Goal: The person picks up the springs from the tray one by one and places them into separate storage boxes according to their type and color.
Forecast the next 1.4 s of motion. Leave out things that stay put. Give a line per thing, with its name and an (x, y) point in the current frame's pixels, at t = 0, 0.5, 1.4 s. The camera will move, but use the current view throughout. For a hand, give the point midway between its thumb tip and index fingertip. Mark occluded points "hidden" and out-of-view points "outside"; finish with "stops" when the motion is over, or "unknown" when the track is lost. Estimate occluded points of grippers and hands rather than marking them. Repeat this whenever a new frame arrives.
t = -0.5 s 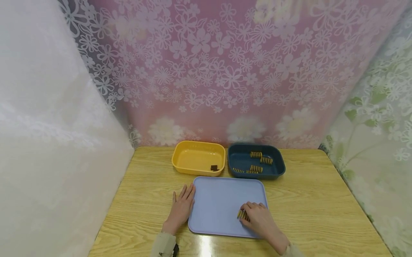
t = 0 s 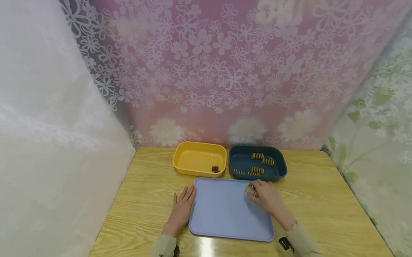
yellow coil spring: (251, 190) (254, 158) (250, 163)
right hand: (253, 189) (256, 158) (252, 163)

